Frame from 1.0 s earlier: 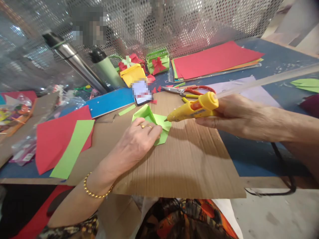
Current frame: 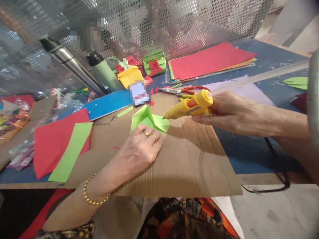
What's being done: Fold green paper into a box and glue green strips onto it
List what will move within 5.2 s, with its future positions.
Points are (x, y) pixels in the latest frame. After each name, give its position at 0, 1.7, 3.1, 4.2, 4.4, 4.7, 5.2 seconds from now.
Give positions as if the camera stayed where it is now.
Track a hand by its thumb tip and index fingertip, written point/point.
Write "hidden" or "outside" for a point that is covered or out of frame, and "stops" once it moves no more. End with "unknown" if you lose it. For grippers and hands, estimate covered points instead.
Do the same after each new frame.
green folded paper box: (149, 122) (141, 120) hidden (162, 133) (163, 135) (166, 139) (169, 139)
yellow hot glue gun: (190, 106) (212, 88) (227, 89) (234, 92) stops
left hand: (160, 140)/(161, 140) (158, 129)/(162, 133) unknown
right hand: (190, 118)/(199, 119) (211, 98)/(218, 104) (231, 96)/(233, 92) (200, 178)/(192, 179) (193, 139)/(193, 145) (180, 124)/(186, 132) (173, 128)/(177, 125)

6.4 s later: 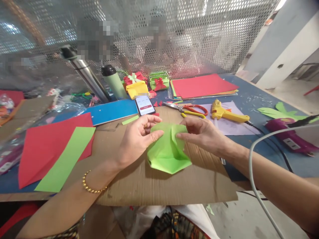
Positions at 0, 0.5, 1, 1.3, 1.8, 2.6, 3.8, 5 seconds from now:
green folded paper box: (168, 149) (167, 148) (168, 154) (164, 146) (161, 138) (161, 143) (163, 150) (167, 157)
left hand: (167, 132)/(160, 123) (173, 142)/(169, 136) (171, 137)/(165, 144) (165, 132)/(158, 140) (165, 128)/(161, 128) (167, 133)/(160, 134) (168, 137)/(165, 138) (162, 135)/(161, 139)
right hand: (174, 135)/(182, 136) (171, 136)/(179, 136) (173, 139)/(179, 140) (187, 127)/(182, 127) (194, 112)/(202, 121) unknown

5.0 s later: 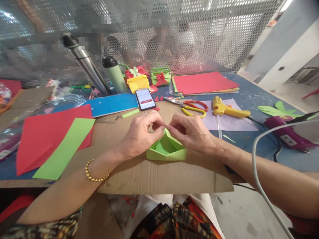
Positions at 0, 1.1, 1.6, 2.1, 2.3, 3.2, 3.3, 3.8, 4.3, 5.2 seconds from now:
green folded paper box: (166, 147) (166, 147) (166, 147) (166, 147) (166, 147) (168, 147) (169, 148) (165, 147) (164, 145) (163, 136)
left hand: (162, 126)/(161, 131) (164, 126)/(162, 133) (146, 106)/(143, 120) (166, 123)/(167, 118) (167, 123)/(169, 124) (156, 140)/(153, 136) (156, 141)/(153, 137) (160, 136)/(160, 134) (175, 136)/(168, 132) (170, 128)/(159, 128)
right hand: (167, 127)/(174, 132) (164, 126)/(174, 134) (168, 123)/(175, 130) (166, 121)/(177, 128) (167, 123)/(177, 130) (174, 139)/(171, 132) (175, 140)/(171, 132) (171, 137)/(173, 132) (170, 133)/(180, 135) (166, 124)/(180, 131)

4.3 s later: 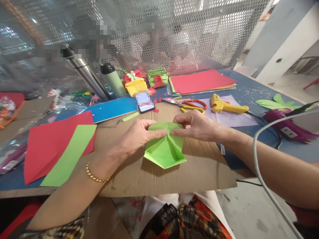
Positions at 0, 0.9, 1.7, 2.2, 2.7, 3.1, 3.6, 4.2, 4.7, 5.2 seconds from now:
green folded paper box: (165, 145) (164, 137) (164, 142) (165, 130) (165, 127) (167, 127) (166, 128) (164, 125) stops
left hand: (175, 136)/(168, 133) (170, 128)/(159, 130) (167, 126)/(159, 131) (165, 116)/(159, 118) (155, 114)/(153, 120) (155, 116)/(153, 121) (155, 117)/(154, 120) (155, 117)/(154, 116) (153, 116)/(152, 115) (156, 117)/(152, 113)
right hand: (171, 133)/(180, 134) (166, 125)/(180, 130) (166, 123)/(176, 133) (167, 120)/(180, 124) (168, 118)/(177, 121) (169, 118)/(181, 122) (169, 118)/(183, 122) (176, 116)/(174, 120) (179, 117)/(171, 117) (179, 115)/(172, 113)

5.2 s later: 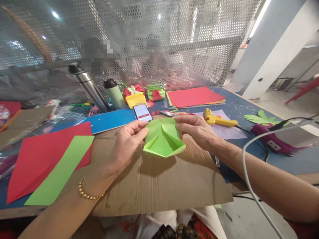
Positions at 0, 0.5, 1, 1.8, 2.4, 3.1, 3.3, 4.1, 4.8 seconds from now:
green folded paper box: (164, 138) (164, 140) (163, 140) (163, 142) (163, 142) (161, 144) (163, 148) (165, 153) (162, 152)
left hand: (155, 130)/(151, 126) (151, 130)/(150, 127) (156, 129)/(155, 126) (151, 130)/(153, 127) (156, 126)/(153, 128) (155, 131)/(157, 131) (157, 132)/(161, 133) (161, 136)/(161, 140) (158, 135)/(158, 143)
right hand: (176, 128)/(169, 126) (175, 129)/(166, 126) (174, 129)/(166, 125) (174, 131)/(165, 127) (174, 130)/(166, 127) (175, 129)/(163, 124) (167, 128)/(168, 134) (164, 134)/(172, 139) (167, 132)/(174, 139)

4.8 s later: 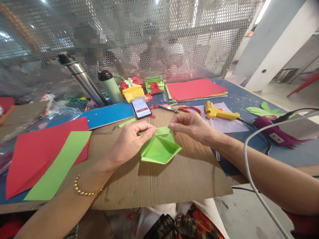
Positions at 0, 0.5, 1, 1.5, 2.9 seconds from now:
green folded paper box: (161, 146) (160, 147) (163, 149) (165, 151) (166, 141)
left hand: (156, 129)/(156, 137) (156, 129)/(157, 135) (159, 133)/(161, 138) (163, 134)/(161, 140) (155, 125)/(156, 128)
right hand: (165, 126)/(173, 133) (167, 122)/(173, 134) (161, 132)/(168, 138) (159, 135)/(168, 140) (165, 127)/(171, 132)

